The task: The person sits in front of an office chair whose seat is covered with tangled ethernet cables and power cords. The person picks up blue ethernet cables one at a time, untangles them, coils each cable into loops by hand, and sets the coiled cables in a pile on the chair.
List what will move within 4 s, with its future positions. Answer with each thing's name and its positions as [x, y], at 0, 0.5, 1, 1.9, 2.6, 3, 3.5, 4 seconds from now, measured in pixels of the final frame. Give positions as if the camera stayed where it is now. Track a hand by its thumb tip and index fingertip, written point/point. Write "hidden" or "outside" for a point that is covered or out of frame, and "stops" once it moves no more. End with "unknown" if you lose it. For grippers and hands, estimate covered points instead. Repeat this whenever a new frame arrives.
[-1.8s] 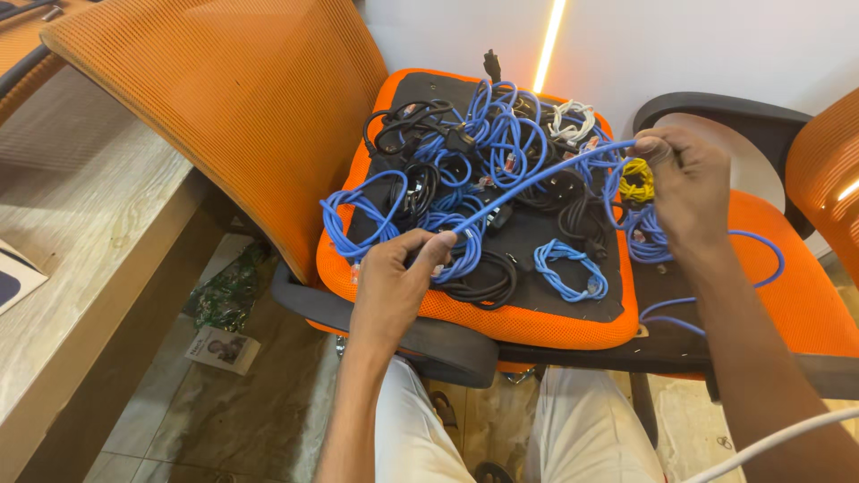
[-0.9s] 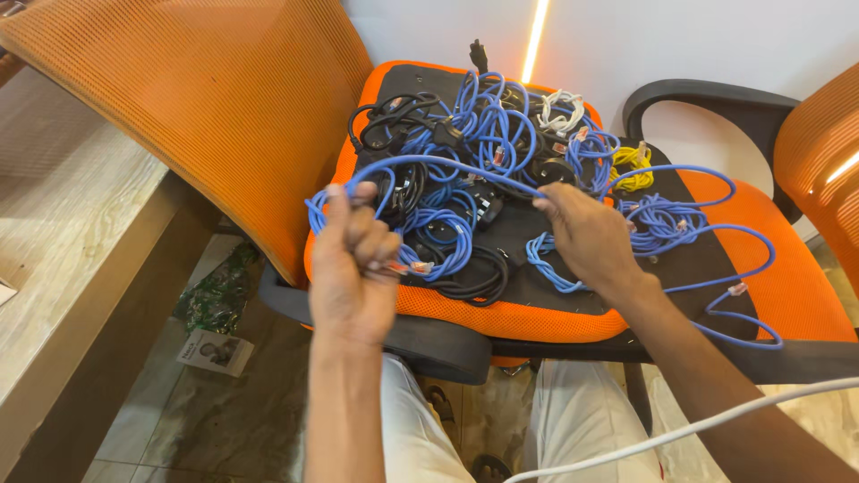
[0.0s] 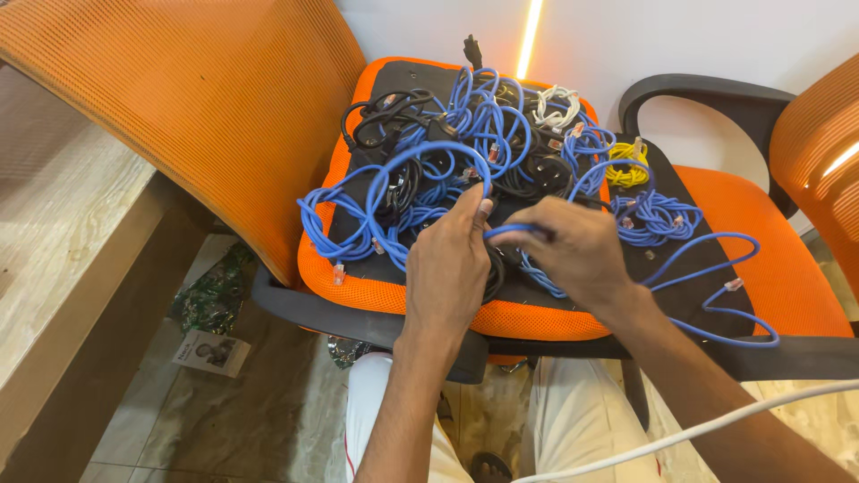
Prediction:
long blue ethernet cable: [450, 148] [458, 174] [517, 226] [415, 126] [425, 166] [427, 148] [443, 157] [420, 168]
left hand: [483, 203]/[485, 191] [477, 212]/[486, 216] [485, 223]/[510, 255] [317, 146]/[350, 114] [357, 153]/[382, 133] [359, 164]/[382, 184] [363, 156]/[408, 160] [464, 202]/[440, 143]
right hand: [502, 241]/[508, 226] [520, 214]/[524, 201] [549, 162]/[553, 159] [588, 156]/[584, 137] [540, 266]/[516, 245] [612, 180]/[601, 167] [568, 209]/[563, 189] [508, 301]/[483, 276]

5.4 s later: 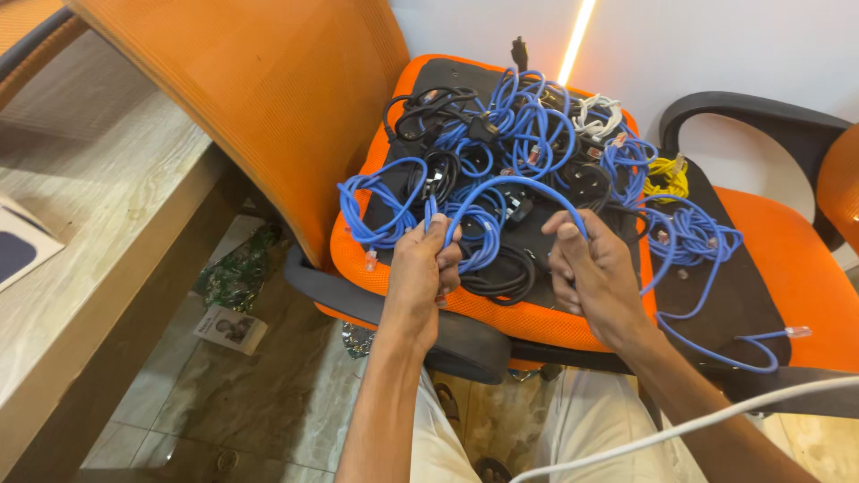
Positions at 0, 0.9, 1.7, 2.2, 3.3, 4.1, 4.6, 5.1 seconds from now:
long blue ethernet cable: [463, 208] [518, 245] [518, 245] [536, 246] [493, 182] [408, 182] [436, 196] [492, 228]
left hand: [440, 216]/[457, 240] [496, 228]/[500, 277] [495, 225]/[522, 265] [508, 214]/[519, 260] [415, 167]/[484, 143] [378, 153]/[346, 123] [472, 200]/[432, 155] [497, 200]/[503, 195]
right hand: [561, 226]/[545, 229] [549, 232]/[533, 210] [544, 207]/[534, 227] [547, 204]/[549, 209] [524, 172]/[514, 177] [496, 288]/[486, 257] [524, 272]/[493, 263] [552, 218]/[559, 207]

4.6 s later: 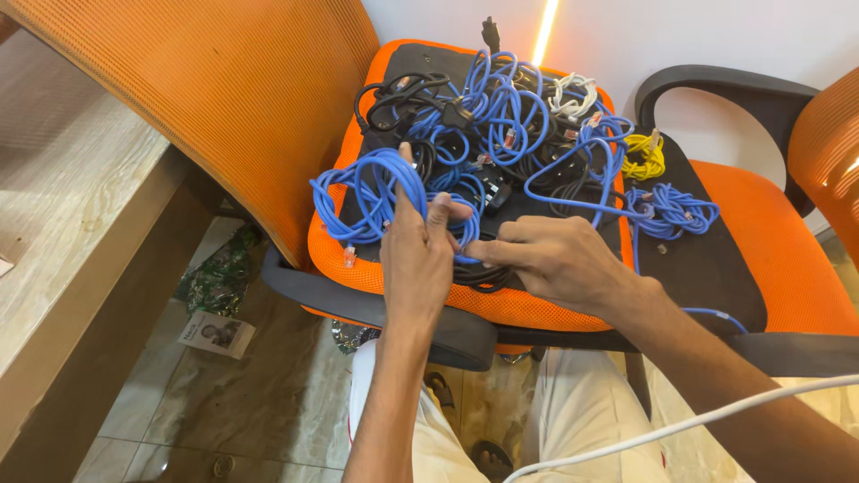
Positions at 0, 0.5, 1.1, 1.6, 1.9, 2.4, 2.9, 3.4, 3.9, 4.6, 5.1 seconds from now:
long blue ethernet cable: [409, 188] [470, 219] [523, 245] [506, 240] [500, 237] [495, 231] [488, 236] [527, 225] [570, 222] [442, 182] [339, 184]
left hand: [447, 191]/[403, 145] [472, 190]/[479, 184] [488, 182]/[476, 236] [459, 167]/[479, 218] [462, 157]/[473, 198] [437, 163]/[455, 215] [423, 177]/[447, 230] [471, 157]/[465, 220] [526, 162]/[539, 212] [355, 148]/[379, 187] [237, 182]/[262, 210]
right hand: [504, 262]/[472, 254] [530, 205]/[537, 193] [525, 199]/[494, 163] [506, 198]/[495, 184] [509, 204]/[496, 180] [498, 210]/[490, 177] [496, 220]/[492, 185] [539, 181]/[528, 164] [568, 166]/[555, 163] [540, 186]/[548, 173] [587, 214]/[584, 197]

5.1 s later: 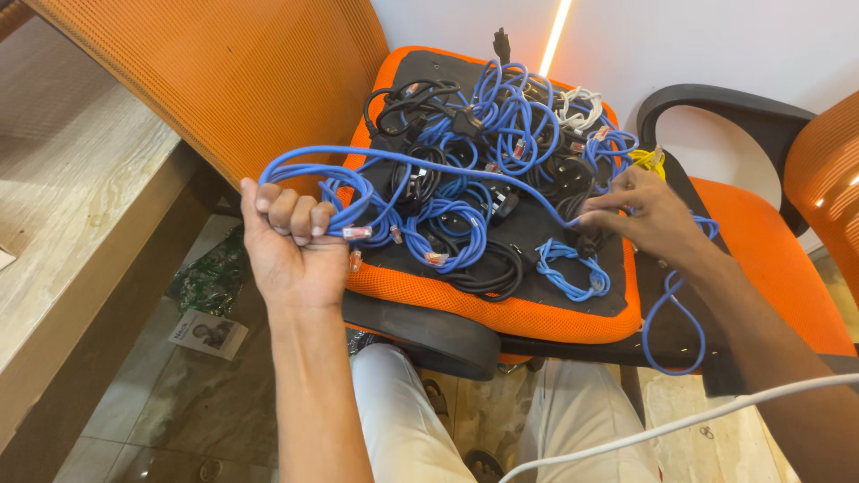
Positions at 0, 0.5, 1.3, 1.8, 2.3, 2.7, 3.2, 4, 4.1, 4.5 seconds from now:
long blue ethernet cable: [342, 188] [450, 212] [451, 186] [448, 172] [372, 201] [377, 212] [487, 245] [523, 256] [538, 258] [521, 268]
left hand: [240, 183]/[265, 212] [374, 172]/[400, 206] [474, 157]/[468, 125] [507, 178]/[476, 119] [422, 187]/[385, 162] [406, 196]/[393, 189] [450, 204]/[508, 224] [493, 204]/[497, 245] [504, 204]/[499, 255] [485, 206]/[483, 255]
right hand: [588, 225]/[585, 208] [573, 161]/[557, 145] [485, 277]/[477, 248] [516, 263]/[487, 269] [539, 251]/[508, 216] [609, 181]/[586, 206] [648, 120]/[650, 114] [535, 203]/[510, 191] [559, 203]/[517, 190] [532, 229]/[521, 233]

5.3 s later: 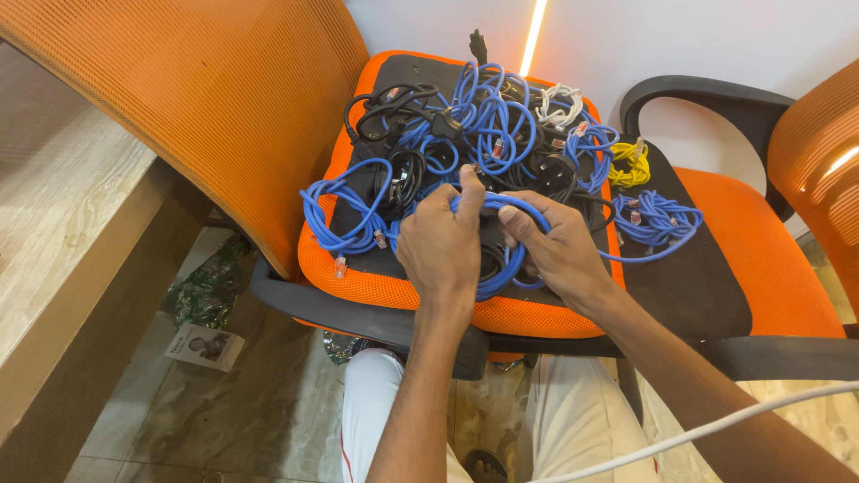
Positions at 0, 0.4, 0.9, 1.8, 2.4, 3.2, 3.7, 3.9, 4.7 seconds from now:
long blue ethernet cable: [494, 239] [483, 226] [491, 225] [499, 228] [463, 222] [419, 226] [435, 231] [436, 233] [422, 235]
left hand: [470, 171]/[465, 215] [450, 157]/[454, 182] [448, 157]/[474, 171] [447, 167]/[463, 209] [404, 178]/[425, 214] [343, 199]/[371, 228] [407, 183]/[395, 226] [412, 186]/[394, 219] [381, 190]/[380, 220]
right hand: [506, 213]/[491, 205] [555, 171]/[544, 158] [527, 185]/[481, 192] [516, 252]/[501, 224] [463, 293]/[479, 270] [640, 206]/[597, 206] [629, 157]/[637, 148] [602, 152]/[619, 119] [469, 305]/[445, 274]

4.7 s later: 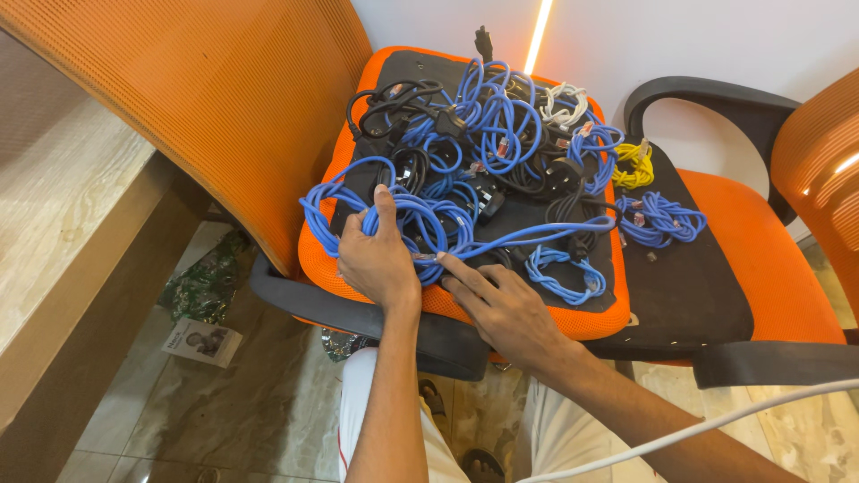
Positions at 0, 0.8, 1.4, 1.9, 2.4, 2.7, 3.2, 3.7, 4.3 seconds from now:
long blue ethernet cable: [423, 235] [425, 215] [414, 221] [391, 230] [412, 225] [409, 229] [454, 211] [472, 223] [489, 214]
left hand: [381, 189]/[380, 219] [384, 163]/[391, 219] [361, 178]/[389, 225] [329, 192]/[358, 216] [363, 182]/[387, 231] [360, 188]/[381, 237] [404, 167]/[423, 217] [416, 197]/[447, 227] [470, 151]/[463, 200]
right hand: [470, 306]/[446, 274] [496, 216]/[488, 207] [443, 268]/[439, 239] [651, 143]/[642, 138] [447, 255]/[451, 204] [429, 275]/[454, 251] [534, 103]/[517, 127] [532, 121]/[508, 153] [526, 112]/[509, 151]

